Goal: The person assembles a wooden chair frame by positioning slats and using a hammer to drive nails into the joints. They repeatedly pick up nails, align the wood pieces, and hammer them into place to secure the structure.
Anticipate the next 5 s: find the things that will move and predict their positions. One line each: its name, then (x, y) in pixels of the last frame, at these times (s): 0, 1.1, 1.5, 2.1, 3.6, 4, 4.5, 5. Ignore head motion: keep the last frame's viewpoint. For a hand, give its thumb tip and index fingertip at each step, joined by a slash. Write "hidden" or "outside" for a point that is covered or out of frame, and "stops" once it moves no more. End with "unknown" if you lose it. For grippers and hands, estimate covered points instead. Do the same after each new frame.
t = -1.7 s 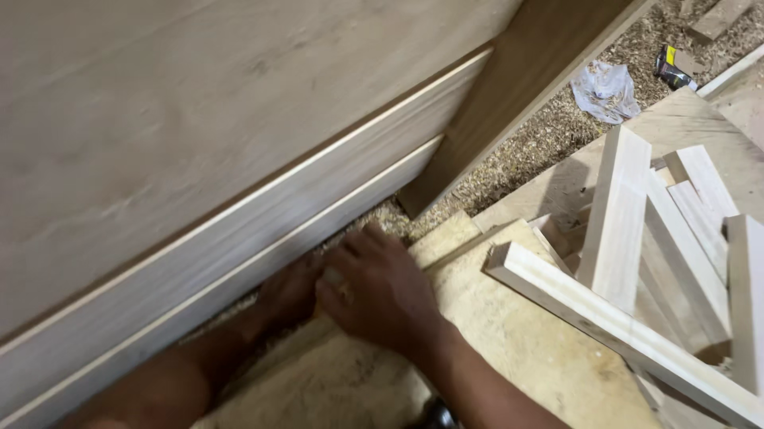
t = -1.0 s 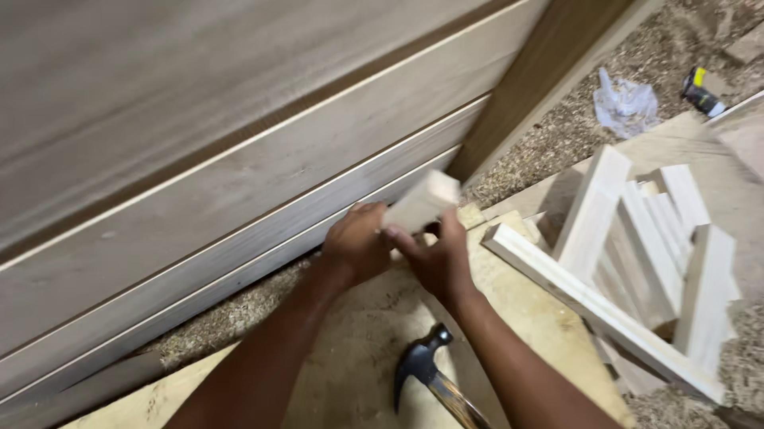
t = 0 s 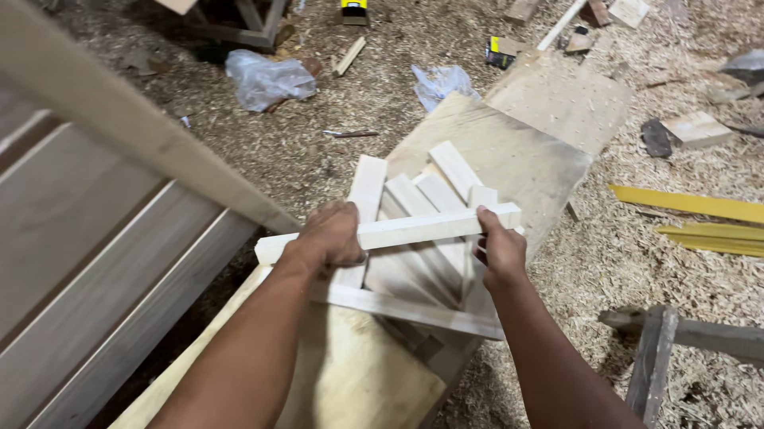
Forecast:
long pale wooden rail with pencil marks: (392, 232) (373, 257) (175, 358) outside outside outside outside outside
wooden frame piece with two crossbars: (412, 274) (383, 285) (201, 327) outside outside outside stops
left hand: (360, 256)/(350, 224) (334, 291)/(309, 264) outside outside outside outside outside outside
right hand: (483, 210)/(479, 219) (475, 218)/(473, 216) (299, 253)/(307, 245) (197, 373)/(204, 359) (68, 400)/(107, 370) (56, 401)/(97, 366) (52, 393)/(100, 356) (62, 386)/(105, 361)

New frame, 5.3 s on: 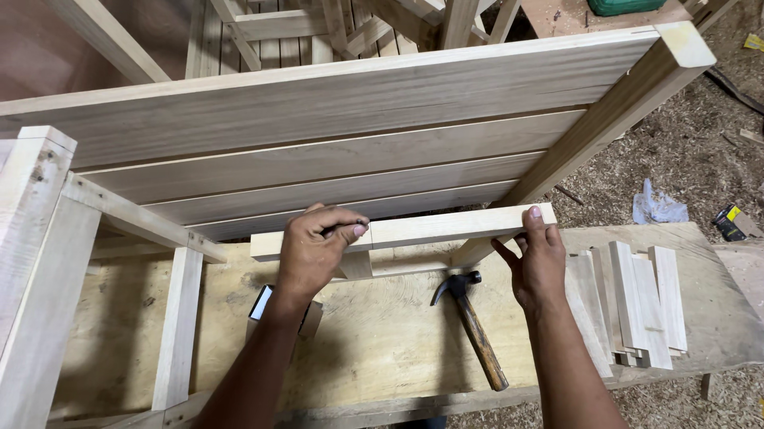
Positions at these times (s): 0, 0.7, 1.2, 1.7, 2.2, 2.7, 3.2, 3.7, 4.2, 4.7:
long pale wooden rail with pencil marks: (403, 231) (405, 224) (407, 227) (410, 226) (405, 233) (404, 232) (404, 230) (403, 230) (390, 218) (395, 223)
claw hammer: (474, 328) (474, 328) (472, 324) (471, 326) (457, 337) (420, 289) (425, 294) (442, 290) (443, 281) (434, 284)
left hand: (365, 226)/(367, 220) (361, 226)/(364, 225) (364, 227)/(364, 226) (364, 226)/(366, 228) (367, 233)/(366, 232) (368, 230)/(363, 230) (365, 229)/(364, 231) (364, 255)/(365, 223) (345, 246)/(349, 214) (353, 251)/(348, 231)
right hand: (534, 211)/(524, 208) (550, 223)/(532, 212) (460, 308)/(480, 296) (463, 318)/(472, 308) (437, 343)/(446, 296) (392, 284)/(410, 227) (395, 279)/(433, 191) (418, 274)/(431, 221) (419, 271)/(429, 222) (406, 279)/(418, 212)

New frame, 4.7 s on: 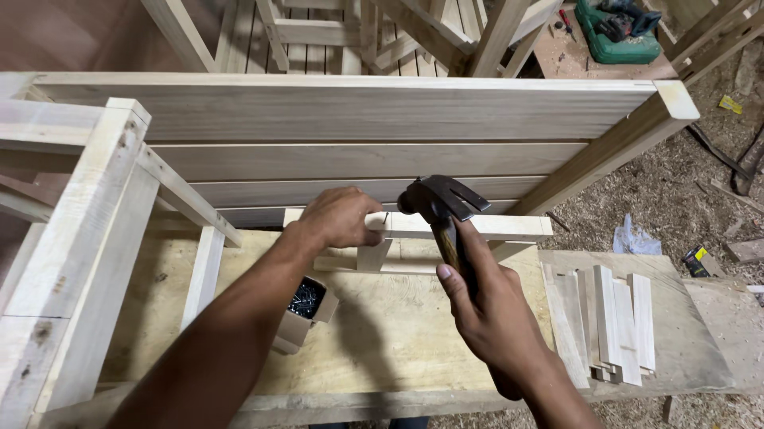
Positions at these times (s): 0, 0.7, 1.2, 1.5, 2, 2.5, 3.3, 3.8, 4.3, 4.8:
claw hammer: (469, 272) (462, 264) (468, 252) (445, 267) (443, 272) (455, 284) (443, 272) (436, 271) (494, 214) (479, 231)
right hand: (442, 268)/(454, 213) (437, 261)/(448, 193) (458, 262)/(479, 195) (423, 251)/(436, 204) (422, 250)/(437, 198) (429, 268)/(450, 211) (421, 253)/(441, 198) (422, 251)/(436, 195) (512, 263)/(564, 180) (495, 241)/(527, 168)

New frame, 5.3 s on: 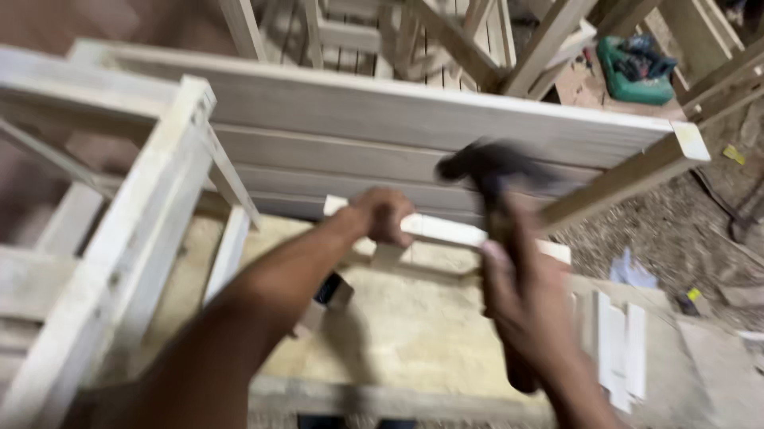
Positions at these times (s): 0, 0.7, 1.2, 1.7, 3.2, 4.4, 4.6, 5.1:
long pale wooden rail with pencil marks: (446, 231) (452, 230) (503, 238) (504, 233) stops
claw hammer: (504, 250) (500, 290) (550, 292) (543, 276) (504, 278) (533, 256) (525, 263) (552, 238)
left hand: (405, 240)/(393, 227) (394, 233)/(400, 220) (434, 236)/(439, 238) (432, 236)/(439, 232) (462, 215)/(472, 208) (461, 215)/(458, 217) stops
right hand: (494, 256)/(512, 205) (480, 269)/(500, 242) (529, 277)/(546, 238) (521, 262)/(543, 220) (492, 263)/(511, 234) (507, 247)/(535, 199) (502, 249)/(528, 204) (531, 237)/(563, 187)

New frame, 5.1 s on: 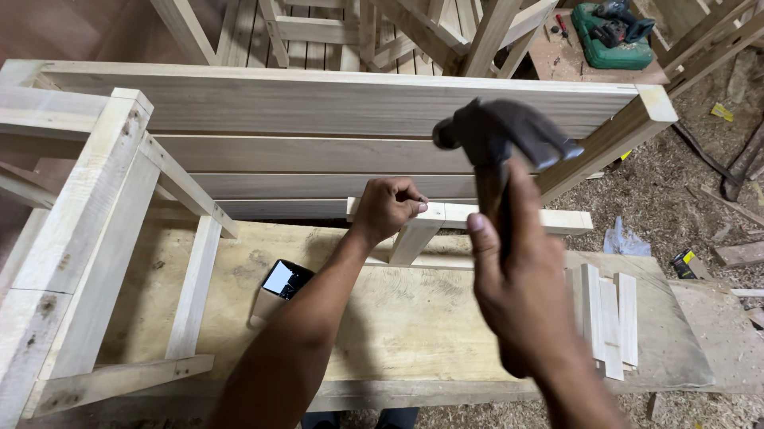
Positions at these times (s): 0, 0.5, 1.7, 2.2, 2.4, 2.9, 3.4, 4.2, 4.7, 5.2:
claw hammer: (501, 220) (496, 219) (482, 270) (543, 190) (476, 261) (463, 263) (471, 253) (473, 264) stops
left hand: (425, 205)/(420, 204) (424, 204)/(418, 204) (406, 232)/(411, 213) (412, 226)/(415, 201) (410, 230)/(414, 211) (409, 230)/(407, 214) (410, 229)/(412, 213) (412, 235)/(406, 217) (412, 230)/(413, 212) (411, 227)/(412, 213)
right hand: (479, 223)/(510, 167) (478, 218)/(503, 159) (465, 252)/(479, 220) (512, 208)/(552, 143) (447, 241)/(463, 199) (441, 240)/(448, 204) (451, 239)/(468, 196) (447, 249)/(458, 228) (448, 257)/(462, 233) (455, 234)/(475, 215)

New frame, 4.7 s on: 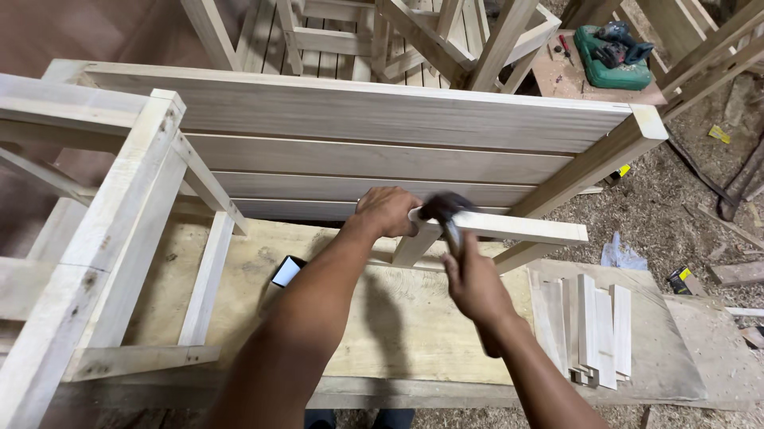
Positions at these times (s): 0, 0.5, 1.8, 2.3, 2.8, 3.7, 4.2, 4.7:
claw hammer: (466, 265) (464, 263) (462, 265) (459, 269) (452, 268) (446, 267) (443, 261) (441, 267)
small cardboard box of nails: (286, 280) (286, 280) (286, 280) (286, 280) (286, 280) (295, 272) (319, 282) (319, 282)
left hand: (413, 232)/(415, 215) (412, 229)/(414, 216) (306, 272)/(307, 276) (311, 287)/(313, 280) (308, 290)/(310, 281) (304, 281)/(301, 275) (332, 288)/(335, 289) (336, 285)/(339, 286)
right hand: (446, 257)/(460, 236) (453, 234)/(472, 217) (445, 252)/(461, 248) (443, 256)/(459, 254) (437, 256)/(453, 256) (432, 256)/(445, 256) (429, 250)/(446, 248) (426, 254)/(441, 254)

